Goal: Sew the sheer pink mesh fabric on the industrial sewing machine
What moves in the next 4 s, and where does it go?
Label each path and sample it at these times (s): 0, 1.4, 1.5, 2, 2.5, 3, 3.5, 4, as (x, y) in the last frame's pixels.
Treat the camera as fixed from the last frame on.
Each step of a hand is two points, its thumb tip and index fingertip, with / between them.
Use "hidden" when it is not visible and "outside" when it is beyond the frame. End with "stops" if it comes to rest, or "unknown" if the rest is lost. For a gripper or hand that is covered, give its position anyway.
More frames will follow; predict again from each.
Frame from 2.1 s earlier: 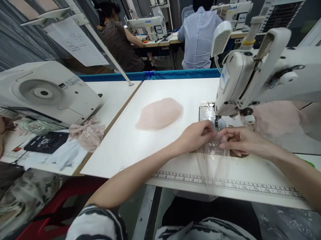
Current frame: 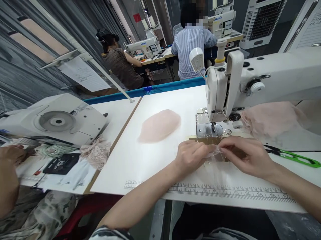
right hand: (223, 150)/(218, 150) (225, 149)/(220, 152) (224, 151)/(220, 153) (223, 152)/(219, 152) (226, 151)/(220, 151) (222, 153)/(222, 155) (221, 156)/(218, 155) (230, 162)/(232, 166)

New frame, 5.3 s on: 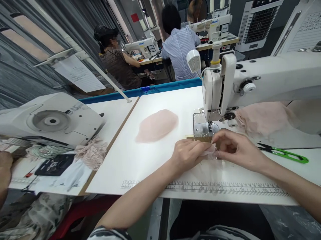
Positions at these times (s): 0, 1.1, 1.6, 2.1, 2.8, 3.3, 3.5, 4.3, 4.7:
sheer pink mesh fabric piece: (210, 167) (209, 165) (209, 164) (209, 164) (210, 164) (211, 166) (212, 169) (214, 173) (211, 191)
left hand: (215, 150)/(210, 148) (213, 149)/(207, 150) (211, 149)/(207, 150) (211, 150)/(207, 150) (213, 151)/(208, 150) (215, 153)/(211, 150) (215, 155)/(215, 147) (215, 156)/(219, 154) (215, 169)/(219, 173)
right hand: (214, 151)/(214, 145) (216, 145)/(214, 145) (218, 148)/(215, 147) (218, 149)/(217, 148) (218, 151)/(215, 150) (221, 149)/(214, 153) (230, 159)/(218, 164) (226, 166)/(221, 174) (233, 177)/(224, 179)

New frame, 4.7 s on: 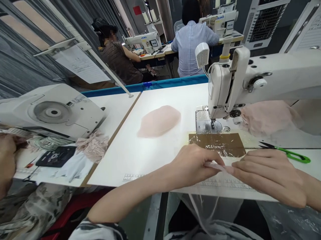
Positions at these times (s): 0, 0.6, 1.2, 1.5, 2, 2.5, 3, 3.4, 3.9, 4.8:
sheer pink mesh fabric piece: (213, 186) (212, 153) (216, 148) (214, 146) (215, 146) (215, 144) (216, 143) (215, 144) (204, 138) (213, 129)
left hand: (217, 165)/(221, 169) (209, 143)/(209, 128) (213, 142)/(214, 136) (211, 140)/(214, 134) (211, 139)/(214, 133) (211, 138)/(214, 133) (211, 138)/(214, 132) (213, 138)/(214, 131) (205, 162)/(207, 162) (210, 132)/(204, 137)
right hand: (236, 172)/(227, 174) (214, 134)/(216, 138) (219, 130)/(217, 133) (223, 135)/(215, 132) (223, 135)/(215, 131) (224, 135)/(216, 130) (224, 134)/(216, 129) (224, 132)/(217, 128) (225, 145)/(217, 145) (227, 128)/(226, 129)

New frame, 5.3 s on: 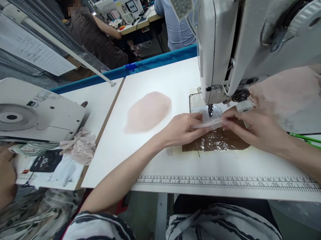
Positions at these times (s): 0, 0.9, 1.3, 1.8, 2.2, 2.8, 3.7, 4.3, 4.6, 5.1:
sheer pink mesh fabric piece: (211, 123) (203, 126) (204, 125) (205, 118) (203, 111) (202, 114) (200, 112) (206, 127) (205, 125) (208, 126)
left hand: (210, 128)/(197, 139) (211, 148)/(214, 140) (210, 146)/(214, 139) (207, 132)/(213, 125) (207, 127)/(211, 121) (207, 132)/(210, 125) (206, 128)/(210, 120) (201, 126)/(205, 123) (197, 126)/(206, 120) (200, 122)/(208, 119)
right hand: (227, 120)/(223, 126) (223, 136)/(219, 142) (223, 134)/(218, 141) (223, 124)/(217, 127) (220, 120)/(214, 122) (221, 123)/(215, 125) (222, 120)/(212, 120) (223, 128)/(206, 128) (222, 131)/(208, 128) (215, 128)/(217, 127)

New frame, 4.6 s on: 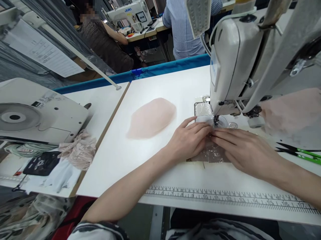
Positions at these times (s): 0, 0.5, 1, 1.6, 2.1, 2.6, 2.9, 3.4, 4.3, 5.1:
sheer pink mesh fabric piece: (212, 135) (214, 136) (215, 135) (216, 133) (215, 132) (215, 133) (215, 132) (215, 131) (216, 129) (215, 125)
left hand: (203, 135)/(213, 130) (206, 131)/(214, 129) (206, 138)/(216, 129) (207, 139)/(216, 129) (208, 138)/(216, 128) (214, 142)/(217, 136) (214, 144)/(216, 136) (214, 143)/(217, 135) (218, 145)/(217, 134) (216, 139)/(215, 124)
right hand: (229, 142)/(214, 138) (222, 139)/(223, 137) (223, 135)/(215, 121) (224, 134)/(217, 121) (227, 134)/(219, 125) (228, 141)/(221, 141) (228, 142)/(220, 146) (228, 141)/(222, 144) (228, 139)/(220, 138) (224, 136)/(219, 131)

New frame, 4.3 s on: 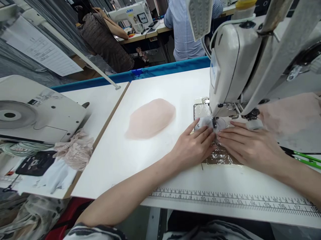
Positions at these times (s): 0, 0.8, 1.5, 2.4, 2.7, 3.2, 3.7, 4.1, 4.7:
sheer pink mesh fabric piece: (214, 131) (214, 126) (212, 124) (200, 157) (198, 199) (187, 212) (163, 185) (150, 175) (151, 114)
left hand: (216, 147)/(216, 136) (215, 141)/(213, 126) (215, 138)/(211, 120) (201, 153)/(190, 151) outside (182, 171)/(188, 157) (166, 170)/(174, 165) (135, 145)/(148, 150) (141, 94)/(146, 100)
right hand: (226, 141)/(219, 139) (222, 138)/(217, 133) (226, 135)/(219, 130) (221, 158)/(219, 152) (209, 166)/(206, 164) (196, 167)/(189, 172) (182, 159)/(183, 157) (163, 170)/(166, 151) (162, 114)/(157, 98)

